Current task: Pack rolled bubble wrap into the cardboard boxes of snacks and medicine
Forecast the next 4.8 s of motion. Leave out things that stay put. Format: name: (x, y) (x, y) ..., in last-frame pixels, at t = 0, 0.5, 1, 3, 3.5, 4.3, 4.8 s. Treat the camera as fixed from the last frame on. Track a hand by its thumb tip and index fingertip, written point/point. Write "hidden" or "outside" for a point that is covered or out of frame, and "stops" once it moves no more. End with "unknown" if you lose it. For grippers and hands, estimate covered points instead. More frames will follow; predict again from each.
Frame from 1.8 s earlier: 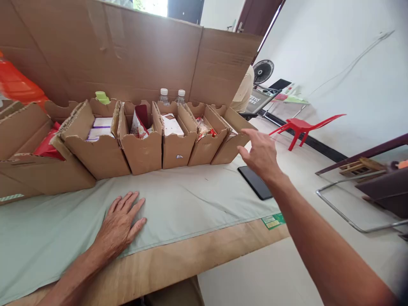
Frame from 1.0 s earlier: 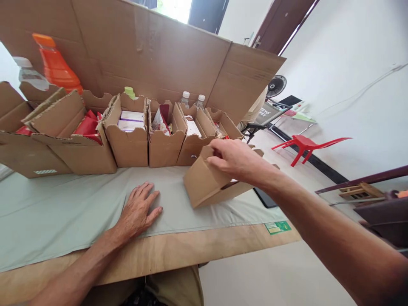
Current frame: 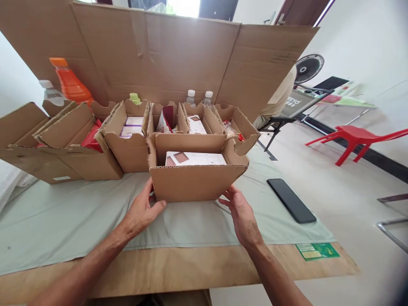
bubble wrap sheet: hidden hidden hidden outside outside (8, 225) (145, 235)
left hand: (164, 201)/(162, 178) (161, 207)/(157, 182) (161, 201)/(156, 178) outside outside (35, 251)/(64, 242) (136, 295)/(149, 296)
right hand: (237, 193)/(224, 183) (217, 202)/(218, 187) (185, 155)/(172, 158) unknown

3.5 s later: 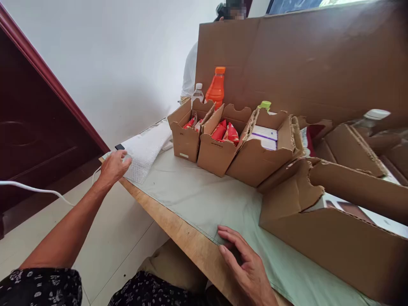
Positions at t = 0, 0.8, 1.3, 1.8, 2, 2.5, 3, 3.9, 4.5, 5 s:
bubble wrap sheet: (145, 151) (190, 187) (253, 262) (303, 294) (289, 289) (286, 288) (277, 279) outside (248, 256) (245, 251)
left hand: (134, 159)/(132, 156) (201, 217)/(204, 218) outside (272, 290)/(286, 281) (265, 298)/(277, 278) (234, 266)/(243, 249) (211, 224)/(202, 212) (247, 261)/(253, 251) (237, 237)/(245, 220) (211, 216)/(204, 208)
right hand: (221, 243)/(215, 233) (243, 225)/(217, 210) outside/(332, 286) outside/(333, 291) outside/(301, 286) outside outside outside outside/(313, 295) (282, 269)/(293, 255)

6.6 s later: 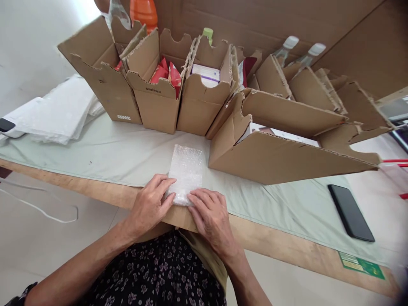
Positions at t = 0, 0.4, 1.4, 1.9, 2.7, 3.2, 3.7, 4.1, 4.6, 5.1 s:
cardboard box with white carton: (282, 143) (282, 143) (282, 143) (282, 143) (282, 143) (282, 143) (282, 143) (282, 143) (282, 143) (286, 185)
bubble wrap sheet: (186, 175) (187, 183) (191, 188) (193, 213) (220, 131) (272, 102) (258, 134) (257, 134) (251, 133) (232, 172)
left hand: (172, 193)/(178, 183) (172, 189)/(175, 183) (170, 202)/(170, 186) (193, 217)/(198, 206) (206, 136)/(210, 134) (271, 92)/(285, 69) (267, 123)/(252, 126) (256, 124)/(251, 129) (233, 157)/(222, 125) (227, 205)/(216, 165)
right hand: (194, 206)/(187, 199) (198, 204)/(197, 192) (197, 199)/(194, 189) (196, 235)/(200, 194) (244, 192)/(241, 173) (234, 190)/(231, 186) (232, 191)/(229, 188) (232, 188)/(229, 186) (330, 203)/(335, 193) (288, 209)/(289, 193)

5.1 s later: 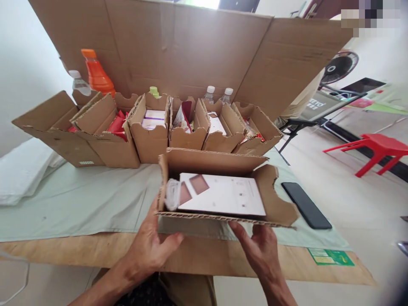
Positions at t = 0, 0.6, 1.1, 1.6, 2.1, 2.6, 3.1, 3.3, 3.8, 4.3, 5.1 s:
cardboard box with white carton: (220, 194) (211, 202) (265, 213) (297, 203) (323, 196) (293, 154) (285, 146) (291, 142) stops
cardboard box with cracker bag: (257, 130) (257, 130) (257, 130) (257, 130) (257, 130) (257, 130) (257, 130) (257, 130) (269, 164) (348, 260) (170, 178)
bubble wrap sheet: (172, 194) (159, 202) (226, 218) (278, 211) (322, 205) hidden hidden hidden hidden hidden hidden
left hand: (177, 226)/(166, 189) (164, 239)/(159, 198) (219, 269)/(208, 215) (237, 249)/(242, 217) (261, 213)/(268, 190) (255, 233)/(257, 217) (257, 232)/(257, 216) (255, 232)/(258, 217) (226, 210)/(233, 190) (244, 234)/(247, 195) (151, 206)/(142, 193)
right hand: (229, 215)/(232, 199) (225, 230)/(232, 211) (283, 233)/(282, 210) unknown

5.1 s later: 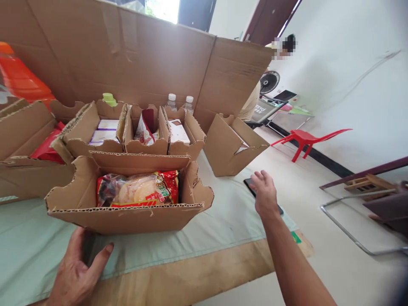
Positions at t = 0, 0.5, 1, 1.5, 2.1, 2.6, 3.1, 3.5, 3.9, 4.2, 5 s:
cardboard box with cracker bag: (134, 196) (138, 190) (142, 184) (147, 178) (164, 171) (149, 175) (119, 183) stops
bubble wrap sheet: hidden hidden hidden hidden outside outside hidden (103, 289) (112, 267) (132, 259) (133, 244)
right hand: (253, 173)/(256, 167) (252, 147)/(237, 147) (243, 176)/(235, 177) (165, 208)/(172, 200) (163, 208)/(172, 206) unknown

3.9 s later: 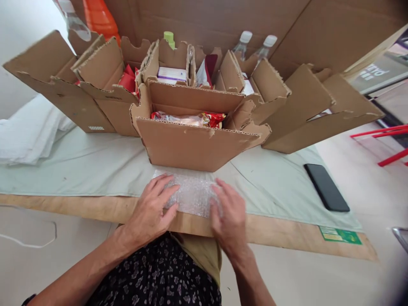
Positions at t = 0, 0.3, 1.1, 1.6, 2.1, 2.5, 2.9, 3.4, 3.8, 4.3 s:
bubble wrap sheet: (190, 192) (197, 194) (200, 184) (211, 205) (209, 220) (206, 206) (203, 204) (200, 203) (198, 201) (196, 207)
left hand: (174, 200)/(182, 189) (175, 202)/(184, 191) (168, 180)/(174, 176) (174, 180)/(179, 171) (198, 219)/(211, 217) (192, 234)/(197, 202) (180, 214)/(191, 195) (182, 224)/(192, 221) (181, 206)/(188, 202) (178, 211)/(186, 204)
right hand: (216, 197)/(210, 183) (221, 208)/(217, 198) (227, 192)/(227, 192) (234, 218)/(237, 201) (207, 268)/(206, 244) (231, 262)/(217, 225) (216, 247)/(218, 227) (210, 229)/(202, 222) (210, 227)/(209, 214) (208, 217)/(200, 204)

